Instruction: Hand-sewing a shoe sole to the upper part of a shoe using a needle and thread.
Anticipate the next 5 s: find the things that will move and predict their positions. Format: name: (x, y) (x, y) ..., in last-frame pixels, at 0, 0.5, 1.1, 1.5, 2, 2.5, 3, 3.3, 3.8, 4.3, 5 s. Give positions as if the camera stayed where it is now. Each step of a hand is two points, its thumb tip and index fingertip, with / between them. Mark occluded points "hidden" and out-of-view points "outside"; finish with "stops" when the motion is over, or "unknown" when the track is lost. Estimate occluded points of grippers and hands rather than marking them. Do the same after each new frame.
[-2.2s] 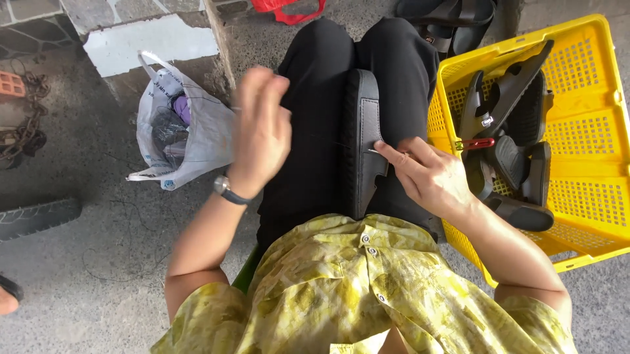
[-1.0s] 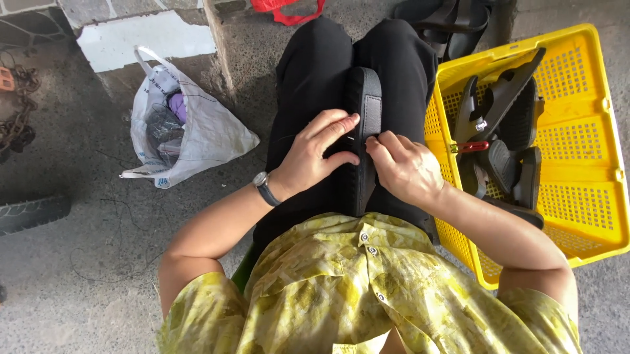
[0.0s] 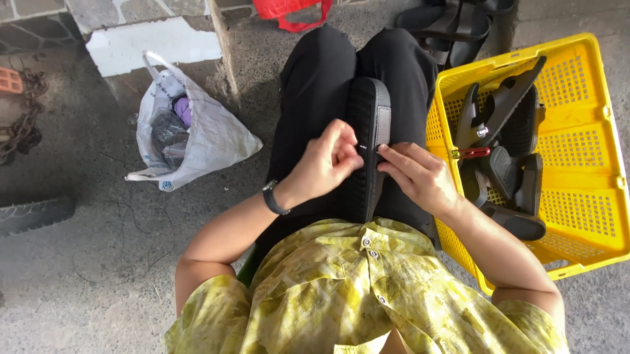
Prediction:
sewing awl needle: (378, 148) (391, 175) (394, 159) (392, 156) (394, 157) (386, 154) (370, 152) (383, 156) (387, 156) (388, 156) (402, 180)
thin black thread: (355, 148) (360, 155) (324, 127) (291, 128) (135, 232) (135, 232) (135, 232) (355, 163) (363, 149) (373, 161) (348, 151)
left hand: (359, 156)/(351, 140) (373, 158)/(371, 128) (292, 109)/(304, 101) (275, 118)/(277, 116) (359, 148)/(361, 128) (368, 168)/(365, 124) (366, 170)/(361, 127) (357, 170)/(348, 168) (364, 158)/(357, 144) (379, 167)/(373, 166) (348, 142)/(357, 156)
right hand: (382, 161)/(381, 147) (417, 181)/(395, 168) (406, 167)/(388, 151) (402, 165)/(381, 148) (403, 166)/(380, 148) (401, 161)/(378, 144) (375, 160)/(368, 150) (382, 167)/(383, 147) (402, 173)/(380, 149) (399, 171)/(398, 165) (396, 177)/(389, 171)

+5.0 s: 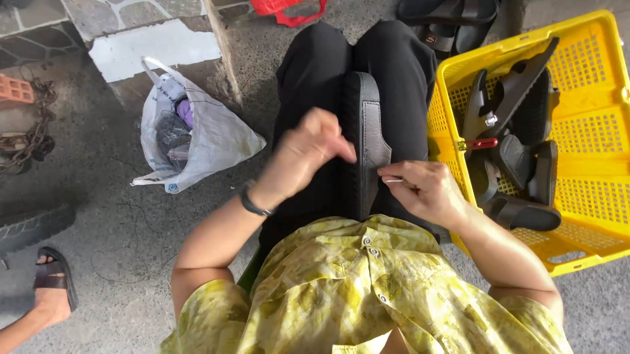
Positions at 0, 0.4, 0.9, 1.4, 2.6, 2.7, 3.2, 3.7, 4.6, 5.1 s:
sewing awl needle: (396, 180) (408, 166) (385, 151) (394, 150) (374, 149) (374, 150) (371, 149) (369, 147) (582, 126) (408, 167)
thin black thread: (340, 152) (346, 148) (293, 134) (133, 239) (353, 152) (353, 148) (348, 158) (348, 155) (361, 151) (336, 140)
left hand: (337, 145)/(348, 158) (362, 165)/(341, 142) (340, 140)/(331, 100) (365, 172)/(350, 105) (346, 161)/(356, 160) (350, 152)/(356, 147) (353, 161)/(343, 152) (352, 158)/(342, 133) (372, 170)/(367, 157) (323, 131)/(348, 147)
right hand: (390, 177)/(383, 171) (389, 168)/(386, 159) (397, 160)/(382, 134) (398, 156)/(372, 138) (380, 162)/(376, 143) (382, 164)/(377, 144) (377, 157)/(365, 141) (380, 161)/(372, 142) (513, 159)/(505, 144) (396, 170)/(390, 162)

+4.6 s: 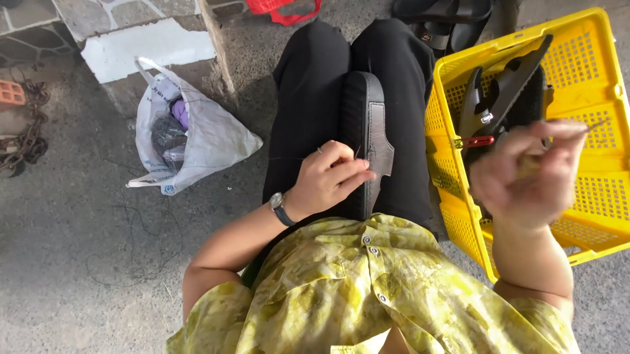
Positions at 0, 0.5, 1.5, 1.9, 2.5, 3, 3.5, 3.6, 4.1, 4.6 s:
black slide sandal: (367, 142) (369, 151) (367, 150) (364, 151) (360, 152) (357, 155) (362, 154) (363, 156) (362, 148) (361, 144)
sewing awl needle: (583, 131) (409, 170) (387, 149) (388, 148) (374, 146) (368, 148) (376, 149) (376, 150) (430, 149) (383, 149)
thin black thread: (364, 155) (339, 144) (130, 245) (130, 245) (341, 147) (333, 146) (359, 153) (354, 146) (370, 143) (372, 154)
left hand: (374, 173)/(369, 161) (327, 135)/(351, 150) (365, 164)/(357, 121) (364, 166)/(356, 123) (363, 166)/(342, 149) (362, 167)/(353, 117) (345, 164)/(353, 160) (349, 158)/(350, 145) (366, 158)/(380, 132) (377, 159)/(381, 155)
right hand: (515, 163)/(506, 148) (397, 173)/(391, 165) (404, 155)/(381, 140) (401, 155)/(377, 141) (379, 155)/(374, 140) (384, 154)/(366, 142) (378, 158)/(375, 141) (377, 159)/(375, 142) (430, 157)/(405, 150) (397, 157)/(393, 149)

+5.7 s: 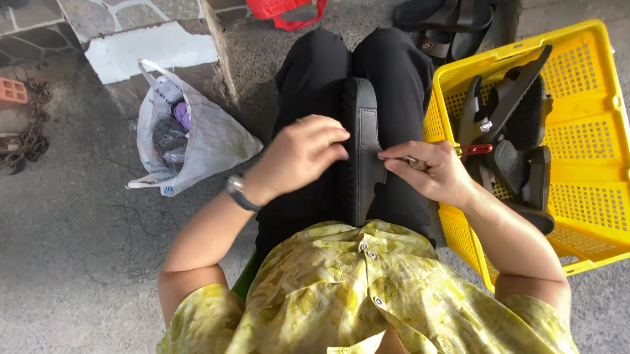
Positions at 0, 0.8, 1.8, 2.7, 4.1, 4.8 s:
sewing awl needle: (409, 162) (387, 141) (366, 141) (363, 143) (388, 163) (402, 163)
thin black thread: (350, 146) (122, 248) (122, 248) (122, 248) (368, 162) (350, 143)
left hand: (347, 149)/(345, 142) (357, 158)/(350, 113) (360, 161)/(352, 120) (361, 164)/(350, 123) (366, 161)/(357, 163) (315, 130)/(337, 139)
right hand: (392, 165)/(388, 157) (399, 146)/(373, 132) (373, 148)/(361, 135) (375, 146)/(358, 133) (411, 166)/(404, 168) (390, 163)/(382, 158)

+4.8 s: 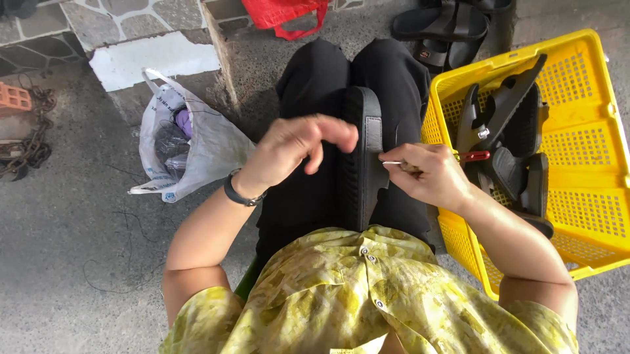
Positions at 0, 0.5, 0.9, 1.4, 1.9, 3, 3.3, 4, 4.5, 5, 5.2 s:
sewing awl needle: (404, 165) (396, 152) (388, 144) (384, 144) (370, 141) (379, 145) (461, 121) (407, 153) (383, 140) (381, 140) (369, 138)
thin black thread: (352, 146) (336, 142) (125, 251) (125, 251) (336, 142) (366, 153) (373, 143) (347, 145) (274, 119) (120, 254) (120, 254)
left hand: (319, 132)/(340, 142) (341, 148)/(321, 137) (352, 155)/(349, 116) (361, 163)/(353, 121) (363, 165)/(337, 151) (370, 158)/(364, 159) (363, 162)/(355, 136) (359, 160)/(339, 137) (308, 118)/(305, 88) (356, 155)/(349, 121) (360, 154)/(353, 122)
right hand: (392, 166)/(383, 160) (383, 153)/(377, 143) (400, 150)/(374, 137) (397, 149)/(372, 136) (374, 150)/(375, 138) (395, 156)/(386, 149) (450, 133)/(455, 106) (384, 155)/(384, 147) (394, 144)/(375, 130) (393, 145)/(371, 133) (383, 141)/(367, 130)

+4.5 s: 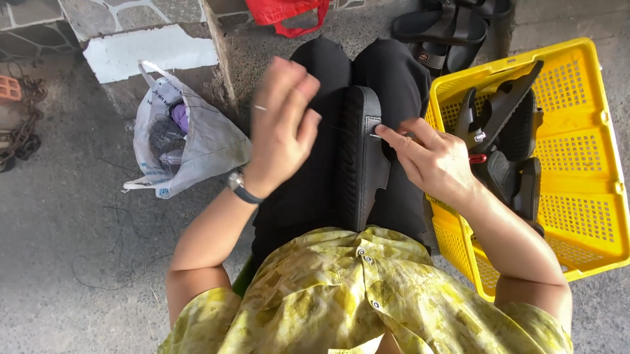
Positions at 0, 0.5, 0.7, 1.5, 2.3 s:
sewing awl needle: (390, 138) (387, 138) (375, 136) (380, 129) (394, 139)
thin black thread: (281, 113) (120, 244) (120, 244) (354, 135) (287, 147)
left hand: (315, 113)/(314, 82) (362, 153)/(356, 118) (365, 152)/(360, 119) (359, 143)/(351, 128) (384, 146)/(384, 145)
right hand: (400, 142)/(382, 127) (400, 143)/(378, 131) (390, 139)/(373, 128) (391, 144)/(381, 130) (409, 145)/(404, 135)

